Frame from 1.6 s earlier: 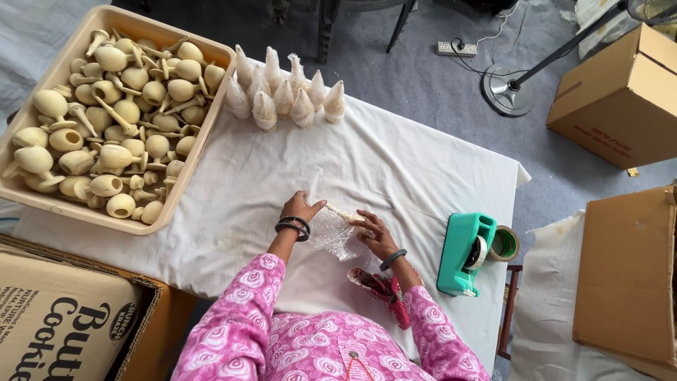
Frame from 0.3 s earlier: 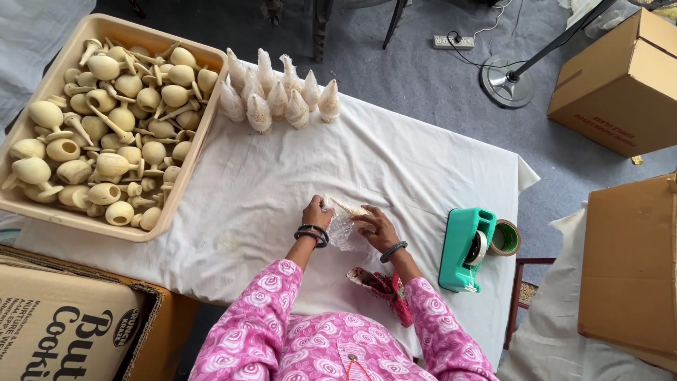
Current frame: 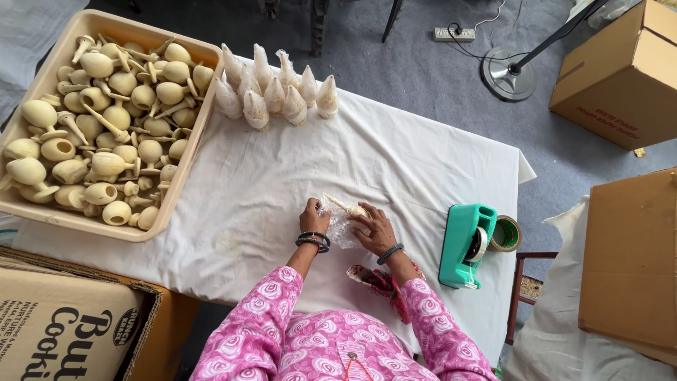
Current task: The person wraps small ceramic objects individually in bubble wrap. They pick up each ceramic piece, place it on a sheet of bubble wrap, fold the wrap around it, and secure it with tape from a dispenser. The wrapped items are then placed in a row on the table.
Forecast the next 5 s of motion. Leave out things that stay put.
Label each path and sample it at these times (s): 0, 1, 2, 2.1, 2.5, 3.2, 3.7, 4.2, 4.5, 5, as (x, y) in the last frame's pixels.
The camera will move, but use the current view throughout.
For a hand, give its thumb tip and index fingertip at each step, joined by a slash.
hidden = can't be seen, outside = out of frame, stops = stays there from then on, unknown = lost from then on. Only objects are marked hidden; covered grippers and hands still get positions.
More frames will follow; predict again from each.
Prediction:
cream ceramic piece with pointed tip: (349, 208) (342, 208) (336, 205) (335, 205) (336, 213) (338, 212) (352, 204) (367, 201) (371, 207) (361, 212)
bubble wrap sheet: (341, 223) (336, 217) (330, 215) (330, 216) (332, 220) (335, 214) (344, 213) (360, 207) (369, 211) (353, 220)
left hand: (331, 210)/(318, 205) (328, 215)/(320, 209) (330, 220)/(320, 212) (328, 222)/(320, 215) (325, 226)/(320, 217) (340, 232)/(342, 222) (318, 209)/(318, 205) (352, 233)/(340, 212) (353, 246)/(355, 244) (337, 212)/(359, 205)
right hand: (352, 230)/(347, 218) (349, 224)/(350, 201) (341, 217)/(341, 201) (343, 218)/(341, 201) (344, 220)/(339, 199) (345, 218)/(342, 202) (357, 200)/(354, 207) (379, 192)/(370, 196) (386, 192)/(376, 191) (370, 200)/(360, 196)

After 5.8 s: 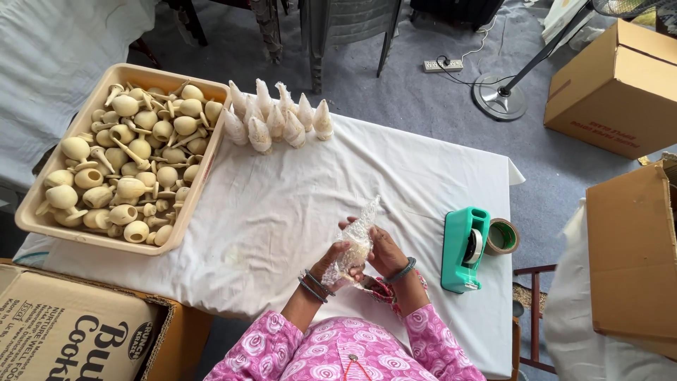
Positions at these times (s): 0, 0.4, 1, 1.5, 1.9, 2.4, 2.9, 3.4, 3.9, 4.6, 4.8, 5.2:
cream ceramic piece with pointed tip: (358, 239) (365, 234) (362, 217) (330, 216) (332, 215) (342, 222) (346, 223) (353, 219) (354, 216) (347, 212) (352, 213) (352, 209)
bubble wrap sheet: (354, 242) (365, 232) (362, 218) (332, 218) (339, 220) (348, 225) (349, 227) (355, 223) (355, 220) (349, 215) stops
left hand: (344, 241)/(366, 243) (320, 218)/(325, 213) (361, 224)/(353, 204) (332, 207)/(333, 210) (322, 201)/(325, 201) (329, 205)/(339, 203) (331, 208)/(348, 204) (341, 214)/(349, 203) (354, 220)/(358, 210) (367, 232)/(355, 208) (367, 235)/(361, 211) (357, 225)/(365, 209)
right hand: (372, 223)/(353, 217) (378, 217)/(373, 217) (361, 211)/(367, 218) (377, 225)/(388, 201) (343, 257)/(386, 219) (374, 238)/(373, 231) (357, 245)/(367, 222) (359, 245)/(368, 242) (352, 244)/(373, 217) (368, 238)/(367, 236) (373, 239)/(370, 240) (365, 236)/(367, 202)

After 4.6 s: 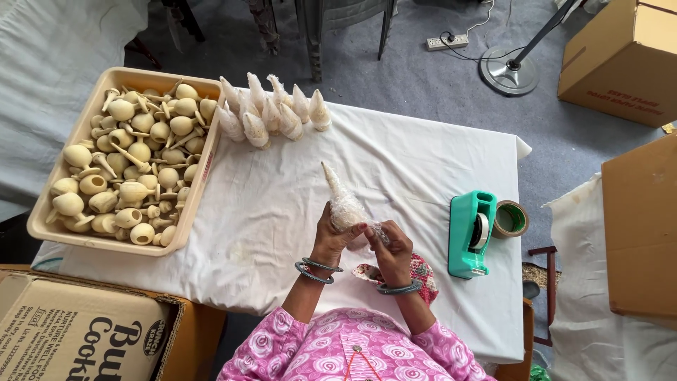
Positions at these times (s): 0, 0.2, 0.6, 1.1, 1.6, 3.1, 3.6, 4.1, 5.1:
cream ceramic piece with pointed tip: (344, 206) (348, 207) (349, 203) (335, 203) (341, 200) (343, 202) (351, 201) (352, 206) (361, 211)
bubble wrap sheet: (347, 210) (350, 210) (350, 208) (337, 205) (342, 203) (344, 204) (352, 203) (352, 207) (362, 210)
left hand: (365, 226)/(352, 201) (364, 229)/(358, 205) (353, 220)/(362, 202) (341, 198)/(341, 196) (353, 211)/(350, 198) (348, 213)/(342, 201) (349, 218)/(349, 199) (350, 214)/(353, 205) (366, 240)/(345, 208)
right hand: (368, 231)/(367, 229) (372, 232)/(371, 233) (363, 230)/(366, 194) (353, 243)/(364, 222) (357, 236)/(365, 229) (364, 230)/(366, 231) (367, 227)/(367, 230) (360, 234)/(364, 231) (376, 199)/(387, 196)

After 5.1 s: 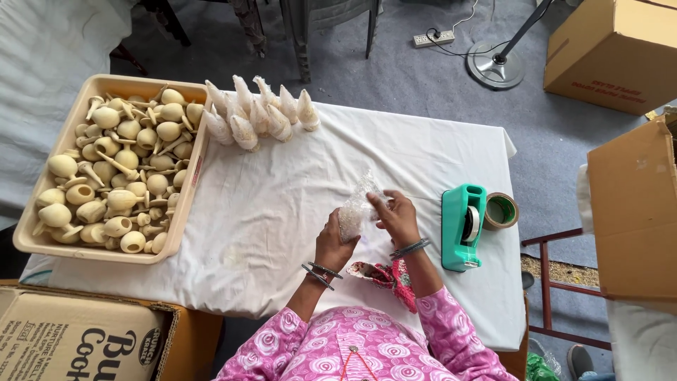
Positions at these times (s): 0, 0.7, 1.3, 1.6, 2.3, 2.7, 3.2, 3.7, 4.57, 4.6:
cream ceramic piece with pointed tip: (355, 210) (362, 214) (360, 210) (362, 211) (365, 215) (356, 209) (359, 210) (355, 213) (374, 213) (375, 213)
bubble wrap sheet: (357, 208) (362, 214) (361, 209) (362, 210) (365, 215) (356, 209) (359, 210) (355, 213) (374, 213) (375, 213)
left hand: (362, 237)/(340, 207) (356, 237)/(362, 223) (368, 232)/(346, 198) (368, 231)/(357, 201) (343, 217)/(361, 205) (356, 219)/(356, 207) (360, 226)/(356, 208) (353, 226)/(357, 211) (374, 224)/(370, 208) (376, 226)/(371, 209)
right hand: (370, 196)/(381, 194) (373, 215)/(367, 195) (366, 213)/(363, 210) (371, 215)/(380, 204) (373, 223)/(360, 213) (368, 220)/(357, 217) (369, 218)/(359, 213) (361, 220)/(355, 212) (408, 236)/(407, 235) (399, 233)/(399, 232)

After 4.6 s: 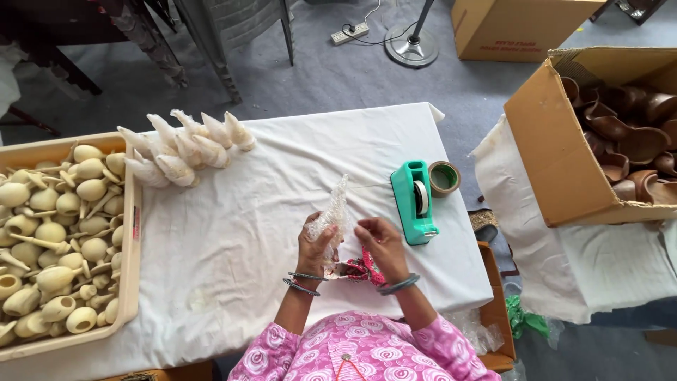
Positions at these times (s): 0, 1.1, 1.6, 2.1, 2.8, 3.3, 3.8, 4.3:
cream ceramic piece with pointed tip: (331, 215) (325, 219) (321, 230) (317, 227) (305, 211) (303, 207) (307, 211) (316, 210)
bubble wrap sheet: (331, 215) (325, 219) (321, 228) (316, 225) (306, 209) (303, 205) (306, 209) (316, 210)
strip of clear tape: hidden hidden hidden (424, 227) (430, 231) (432, 239) (438, 231) hidden
left hand: (334, 227)/(327, 211) (321, 227)/(331, 226) (320, 231)/(323, 230) (316, 230)/(320, 229) (303, 209)/(311, 210) (298, 202)/(307, 204) (305, 209)/(314, 210) (320, 215)/(325, 215)
right hand: (358, 227)/(358, 226) (331, 230)/(327, 222) (442, 227)/(439, 226) (425, 223)/(424, 226) (436, 236)/(436, 239) (433, 242)/(433, 243) (439, 232)/(442, 233) (402, 231)/(405, 234)

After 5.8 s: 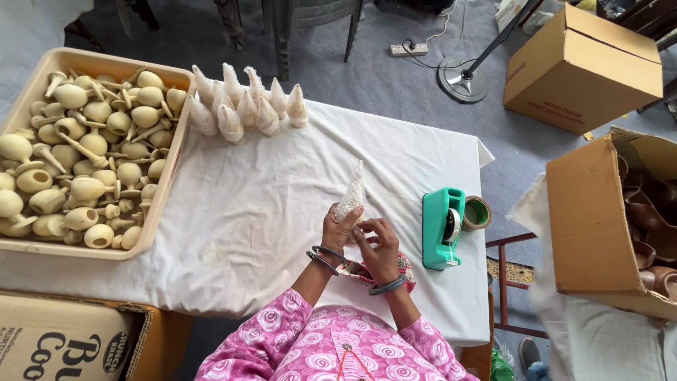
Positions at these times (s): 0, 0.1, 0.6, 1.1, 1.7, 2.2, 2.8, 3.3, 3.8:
cream ceramic piece with pointed tip: (351, 199) (355, 199) (367, 203) (362, 197) (363, 194) (359, 196) (356, 197) (363, 201) (375, 204)
bubble wrap sheet: (351, 198) (355, 198) (367, 202) (362, 197) (363, 193) (360, 195) (356, 196) (363, 200) (375, 203)
strip of clear tape: hidden hidden hidden hidden hidden (451, 251) (453, 268) hidden hidden
left hand: (360, 208)/(354, 205) (359, 207)/(354, 202) (357, 211)/(365, 201) (356, 209)/(359, 200) (359, 207)/(361, 199) (354, 204)/(356, 197) (352, 206)/(354, 200) (355, 211)/(359, 203) (365, 224)/(362, 202)
right hand: (351, 233)/(358, 226) (358, 229)/(361, 225) (371, 226)/(371, 224) (376, 221)/(383, 211) (396, 241)/(403, 228) (452, 249)/(450, 251) (455, 273)/(455, 276) (431, 288)/(430, 294) (371, 211)/(368, 201)

